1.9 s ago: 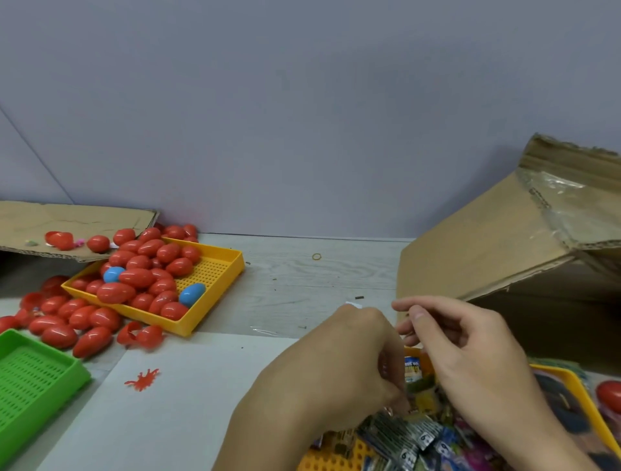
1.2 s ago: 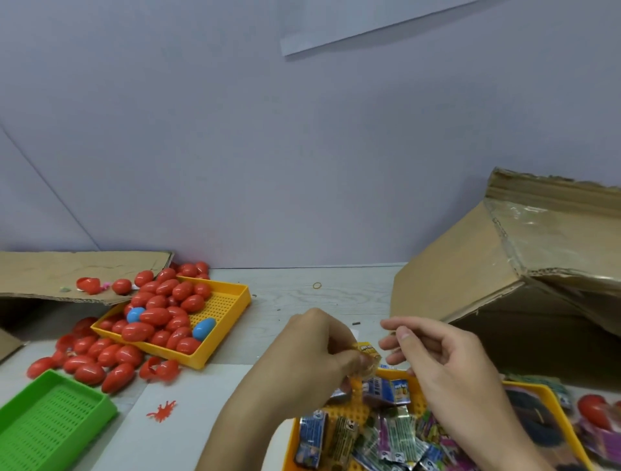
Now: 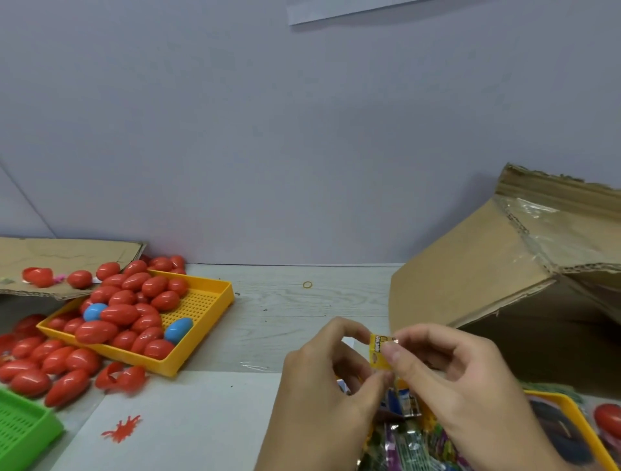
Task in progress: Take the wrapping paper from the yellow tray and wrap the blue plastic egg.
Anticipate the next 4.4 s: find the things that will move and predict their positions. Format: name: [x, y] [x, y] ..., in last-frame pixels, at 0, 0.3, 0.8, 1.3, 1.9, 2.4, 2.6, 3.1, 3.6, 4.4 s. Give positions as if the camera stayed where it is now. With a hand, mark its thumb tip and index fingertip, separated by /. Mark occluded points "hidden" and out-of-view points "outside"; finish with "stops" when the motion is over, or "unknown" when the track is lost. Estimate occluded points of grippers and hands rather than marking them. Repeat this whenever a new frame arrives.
yellow wrapper sleeve: [382, 352] [387, 346] [381, 345] [384, 344] [376, 341] [378, 337] [383, 335] [383, 339] [371, 340] [383, 357]
left hand: [397, 374]/[384, 349] [388, 357]/[383, 347] [385, 343]/[382, 337] [368, 335]/[382, 324] [351, 331]/[378, 336] [399, 346]/[394, 330] [393, 339]/[391, 329] [389, 355]/[390, 338] [364, 349]/[380, 330] [375, 348]/[378, 345]
right hand: [387, 360]/[376, 342] [387, 346]/[387, 350] [393, 362]/[385, 315] [392, 372]/[370, 330] [384, 380]/[371, 321] [379, 388]/[369, 321] [380, 371]/[376, 319] [395, 363]/[378, 313] [384, 374]/[371, 328] [381, 345]/[377, 336]

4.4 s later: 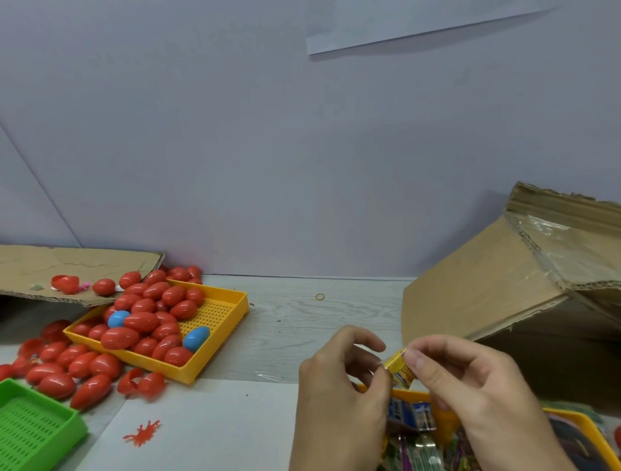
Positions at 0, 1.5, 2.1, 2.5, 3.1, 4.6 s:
yellow wrapper sleeve: [399, 368] [397, 370] [397, 359] [407, 352] [411, 345] [424, 344]
blue plastic egg: [195, 338] hidden [302, 287] [341, 340] [380, 349] [405, 350]
left hand: [390, 360]/[393, 357] [213, 314]/[189, 325] [283, 263]/[303, 268] [323, 325]/[360, 332] [377, 322]/[398, 331] [423, 363]/[424, 328]
right hand: [396, 357]/[393, 348] [389, 373]/[392, 371] [393, 363]/[395, 362] [416, 356]/[403, 338] [416, 352]/[403, 338] [415, 358]/[429, 318]

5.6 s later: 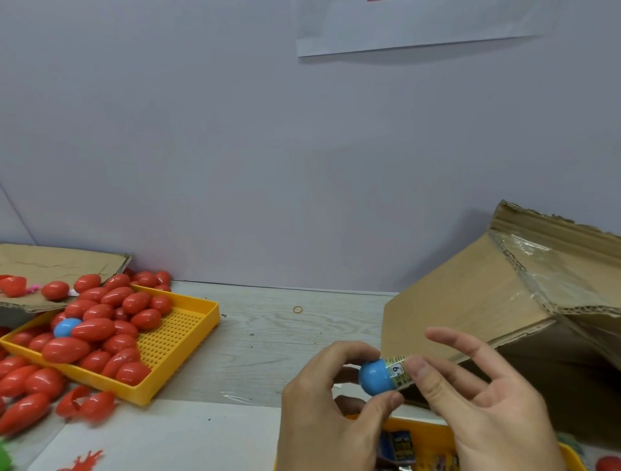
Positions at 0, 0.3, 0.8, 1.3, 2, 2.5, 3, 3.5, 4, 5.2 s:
yellow wrapper sleeve: [399, 372] [395, 374] [390, 366] [380, 352] [369, 362] [372, 362] [372, 365] [377, 365] [378, 372] [374, 363]
blue plastic egg: [381, 376] [379, 378] [376, 373] [369, 364] [362, 378] [368, 373] [371, 374] [371, 366] [376, 362] [372, 365]
left hand: [403, 406]/[393, 352] [403, 411]/[396, 361] [401, 394]/[400, 355] [398, 383]/[386, 361] [391, 358]/[384, 354] [387, 351]/[385, 378] [354, 342]/[387, 371] [380, 354]/[394, 381] [372, 345]/[400, 366] [354, 342]/[411, 384]
right hand: [402, 380]/[415, 328] [396, 386]/[411, 332] [391, 384]/[406, 345] [367, 407]/[389, 325] [365, 413]/[361, 361] [360, 420]/[364, 354] [348, 429]/[357, 354] [355, 417]/[366, 352] [358, 418]/[367, 353] [348, 404]/[383, 342]

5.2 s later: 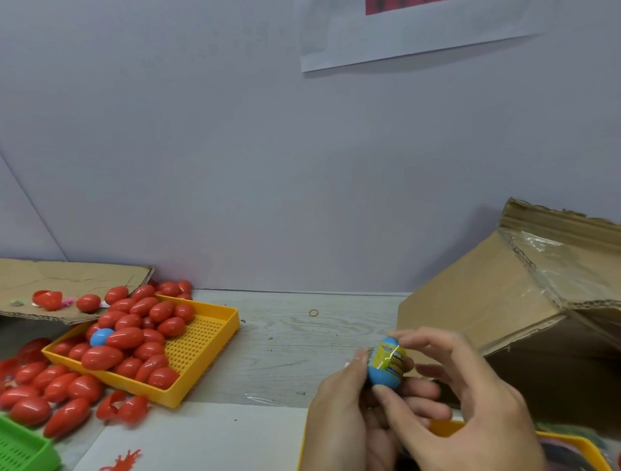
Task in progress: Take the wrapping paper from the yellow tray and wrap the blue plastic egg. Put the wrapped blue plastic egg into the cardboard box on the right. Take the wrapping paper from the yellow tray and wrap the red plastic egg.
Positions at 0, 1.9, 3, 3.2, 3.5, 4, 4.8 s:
red plastic egg: [168, 289] [168, 289] hidden hidden hidden [354, 326] [336, 361]
blue wrapper sleeve: [401, 437] [401, 437] [401, 437] [401, 437] [401, 437] [401, 437] [390, 447]
left hand: [368, 342]/[424, 381] [341, 314]/[349, 311] [202, 293]/[194, 287] [205, 293]/[193, 282] [245, 274]/[237, 270] [375, 316]/[353, 307] [374, 344]/[358, 335]
right hand: [365, 401]/[395, 341] [407, 377]/[397, 378] unknown

